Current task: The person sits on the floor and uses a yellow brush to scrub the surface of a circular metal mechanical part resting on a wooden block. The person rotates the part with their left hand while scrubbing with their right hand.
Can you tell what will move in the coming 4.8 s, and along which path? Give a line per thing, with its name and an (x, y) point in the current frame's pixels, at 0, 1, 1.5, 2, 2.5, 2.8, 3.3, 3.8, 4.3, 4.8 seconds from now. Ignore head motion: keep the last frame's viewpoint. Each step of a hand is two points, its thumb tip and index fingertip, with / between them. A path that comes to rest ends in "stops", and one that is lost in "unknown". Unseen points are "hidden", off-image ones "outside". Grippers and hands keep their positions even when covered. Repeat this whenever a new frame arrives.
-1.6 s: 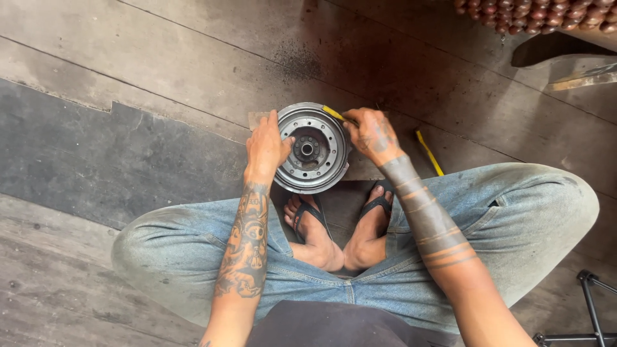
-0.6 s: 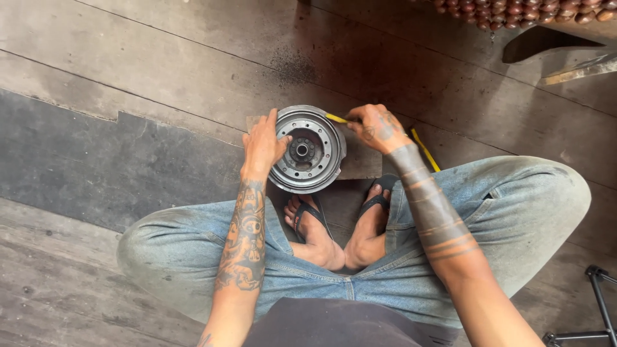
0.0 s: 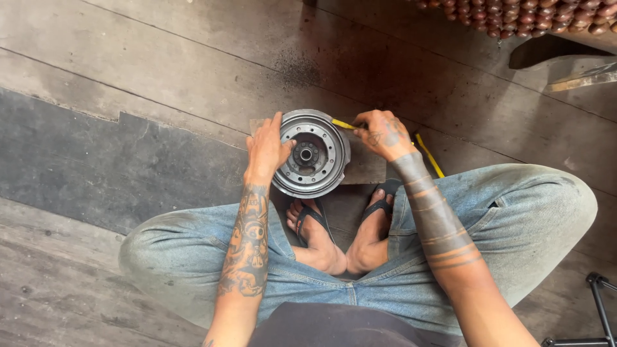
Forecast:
round silver metal flywheel: (308, 153) (303, 154) (303, 154) (301, 152) (300, 149) stops
yellow brush: (349, 126) (343, 129) (346, 133) (339, 131) (337, 127) (339, 127) (336, 123) (338, 125) (347, 129) (345, 128)
left hand: (294, 143)/(279, 114) (288, 155)/(264, 124) (286, 142)/(274, 109) (282, 148)/(264, 123) (286, 146)/(258, 116) (281, 146)/(265, 113) (271, 150)/(262, 119) (281, 150)/(256, 121) (283, 154)/(252, 125) (277, 143)/(264, 109)
right hand: (356, 129)/(355, 124) (348, 136)/(345, 128) (354, 138)/(349, 133) (346, 136)/(343, 130) (340, 136)/(340, 129) (342, 135)/(341, 128) (340, 135)/(340, 127) (342, 135)/(341, 126) (350, 136)/(349, 130) (353, 135)/(353, 127)

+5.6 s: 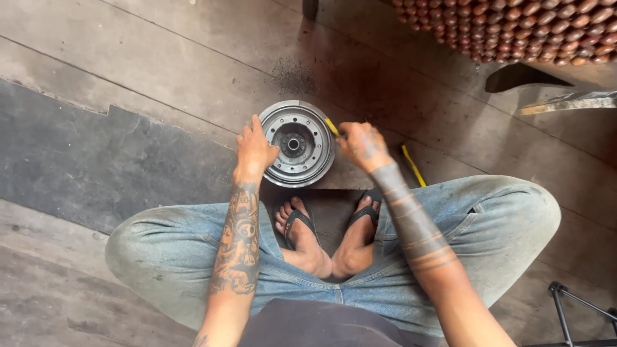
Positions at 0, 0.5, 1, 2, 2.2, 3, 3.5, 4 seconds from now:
left hand: (276, 149)/(253, 117) (278, 147)/(258, 112) (279, 145)/(265, 108) stops
right hand: (340, 141)/(340, 136) (335, 138)/(335, 132) (341, 136)/(342, 129) (341, 130)/(339, 123) (345, 137)/(344, 133) (344, 135)/(341, 132) (350, 137)/(348, 134) (344, 142)/(342, 140)

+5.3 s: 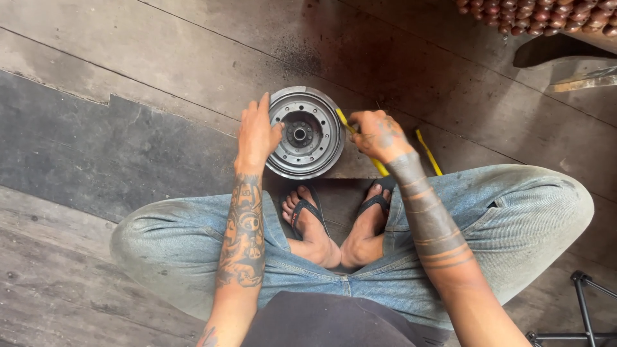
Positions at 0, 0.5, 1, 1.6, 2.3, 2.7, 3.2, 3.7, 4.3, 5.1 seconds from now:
round silver metal flywheel: (301, 133) (301, 133) (300, 134) (302, 131) (301, 138) (302, 135) (293, 138) (296, 137) (298, 149) (297, 152)
yellow brush: (348, 125) (348, 125) (343, 118) (361, 92) (382, 111) (328, 121) (285, 123) (284, 130) outside outside
left hand: (283, 126)/(265, 95) (282, 127)/(265, 97) (283, 126)/(266, 98) (282, 124)/(265, 98) (283, 164)/(250, 117) (271, 143)/(256, 118) (262, 152)/(257, 126) (264, 149)/(258, 123) (272, 125)/(246, 96) outside
right hand: (352, 132)/(349, 123) (354, 133)/(349, 126) (352, 131)/(349, 124) (361, 102)/(362, 88) (387, 120)/(387, 106) (338, 132)/(333, 118) (302, 143)/(287, 126) (299, 137)/(288, 132) outside outside

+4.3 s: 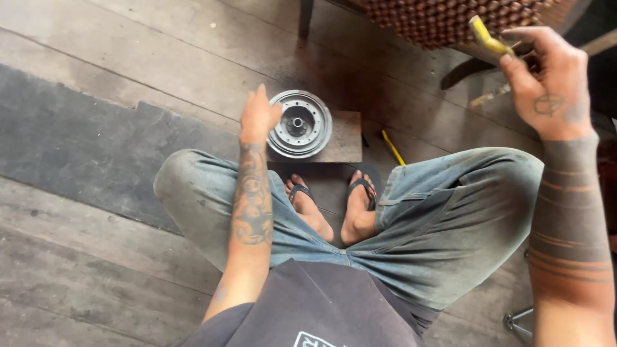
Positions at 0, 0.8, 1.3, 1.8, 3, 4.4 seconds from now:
yellow brush: (500, 48) (537, 1) (421, 41) (342, 107) (302, 99) (305, 100)
left hand: (279, 104)/(260, 86) (66, 258)/(31, 235) (161, 142)/(157, 115) (243, 156)/(234, 143) (263, 139)/(266, 131) (261, 136)/(263, 129)
right hand: (507, 59)/(506, 35) (547, 16)/outside (433, 37)/(426, 35) (353, 102)/(353, 101) (316, 95)/(316, 101) (320, 100)/(319, 103)

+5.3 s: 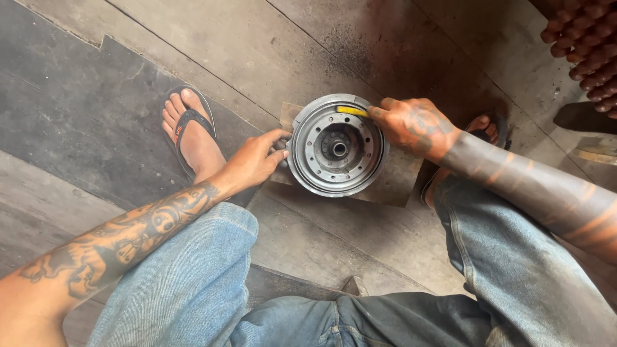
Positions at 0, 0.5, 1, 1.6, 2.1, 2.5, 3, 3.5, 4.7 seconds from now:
yellow brush: (362, 113) (355, 109) (359, 110) (390, 139) (411, 154) (398, 162) (394, 159) (382, 148) (371, 130)
left hand: (286, 153)/(291, 136) (287, 153)/(292, 136) (288, 153)/(294, 138) (285, 157)/(290, 141) (299, 122)/(292, 95) (311, 122)/(315, 95) (306, 126)/(309, 98) (301, 142)/(305, 107) (320, 122)/(321, 105)
right hand: (382, 124)/(382, 125) (380, 120)/(372, 117) (375, 119)/(370, 116) (399, 149)/(405, 153) (414, 163)/(424, 162) (399, 168)/(403, 166) (396, 169)/(398, 161) (385, 162)/(386, 155) (392, 153)/(386, 144)

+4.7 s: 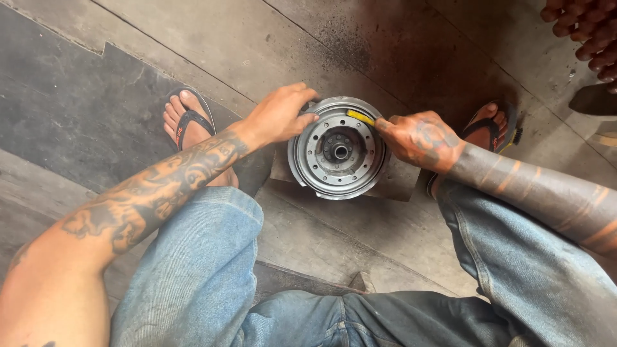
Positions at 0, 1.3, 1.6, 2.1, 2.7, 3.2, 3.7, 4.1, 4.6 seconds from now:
round silver metal flywheel: (340, 149) (350, 156) (356, 158) (357, 159) (351, 152) (353, 162) (349, 158) (351, 165) (352, 166)
yellow brush: (370, 121) (377, 127) (385, 131) (385, 129) (379, 123) (376, 133) (378, 131) (374, 136) (376, 135)
left hand: (316, 115)/(317, 99) (330, 149)/(329, 109) (320, 185)/(310, 153) (345, 141)/(354, 104) (337, 154)/(321, 111) (334, 145)/(321, 94) (330, 153)/(329, 112) (329, 179)/(289, 140) (345, 150)/(360, 111)
right hand: (393, 144)/(387, 135) (402, 143)/(394, 133) (409, 151)/(401, 137) (428, 184)/(405, 135) (408, 146)/(391, 126) (405, 147)/(387, 132) (403, 149)/(389, 136) stops

